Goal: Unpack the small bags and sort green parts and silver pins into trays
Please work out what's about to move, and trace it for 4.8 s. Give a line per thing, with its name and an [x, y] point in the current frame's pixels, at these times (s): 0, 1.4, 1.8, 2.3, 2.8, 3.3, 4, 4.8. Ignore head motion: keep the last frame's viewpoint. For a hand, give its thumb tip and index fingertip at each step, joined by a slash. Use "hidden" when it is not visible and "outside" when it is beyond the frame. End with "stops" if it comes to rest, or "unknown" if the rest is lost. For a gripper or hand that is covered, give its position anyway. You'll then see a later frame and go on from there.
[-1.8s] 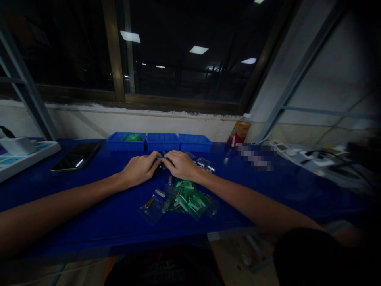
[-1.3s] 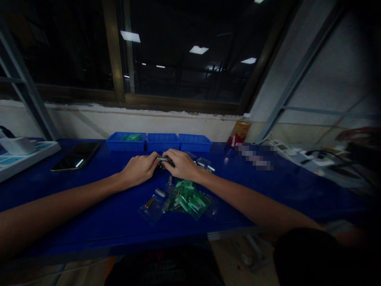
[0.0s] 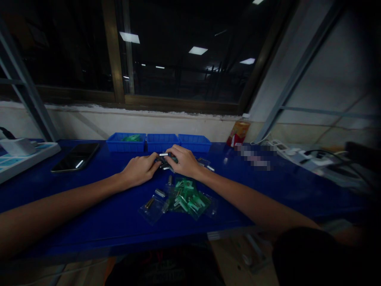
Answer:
left hand: [160, 163]/[158, 161] [161, 168]/[157, 168] [161, 169]/[158, 168] [158, 160]/[156, 161] [147, 152]/[146, 151] [149, 154]/[148, 154] [152, 156]/[151, 154] [158, 162]/[157, 160]
right hand: [167, 157]/[166, 155] [177, 144]/[180, 141] [176, 150]/[179, 140] [175, 149]/[179, 138] [175, 150]/[175, 141] [176, 151]/[176, 143] [176, 150]/[177, 146] [161, 165]/[160, 159]

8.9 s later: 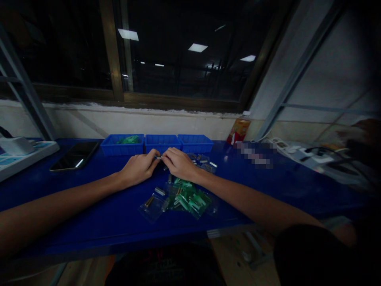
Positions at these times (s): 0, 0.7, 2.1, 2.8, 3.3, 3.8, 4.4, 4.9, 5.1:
silver metal pin: [160, 157] [160, 158] [162, 158] [162, 158] [159, 157] [161, 158] [160, 156] [175, 138] [169, 144]
left hand: [159, 160]/[158, 157] [159, 160]/[158, 156] [159, 160]/[157, 159] [160, 160]/[157, 158] [159, 160]/[158, 157] [158, 159]/[157, 160] [160, 161]/[160, 157] [181, 210]/[189, 186] [189, 260]/[211, 222]
right hand: [162, 158]/[163, 161] [162, 158]/[163, 160] [165, 161]/[164, 159] [165, 161]/[164, 159] [163, 158]/[163, 160] [161, 161]/[163, 159] [164, 159]/[164, 158] [179, 140]/[179, 144] [172, 145]/[172, 149]

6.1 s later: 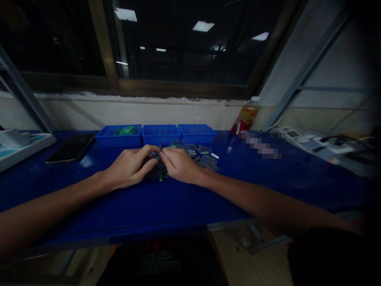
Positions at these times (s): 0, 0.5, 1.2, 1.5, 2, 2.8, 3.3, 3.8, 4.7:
left hand: [154, 161]/[159, 153] [155, 159]/[153, 159] [156, 160]/[157, 152] [153, 156]/[154, 156] [154, 158]/[156, 155] [154, 158]/[152, 162] [155, 157]/[157, 154] stops

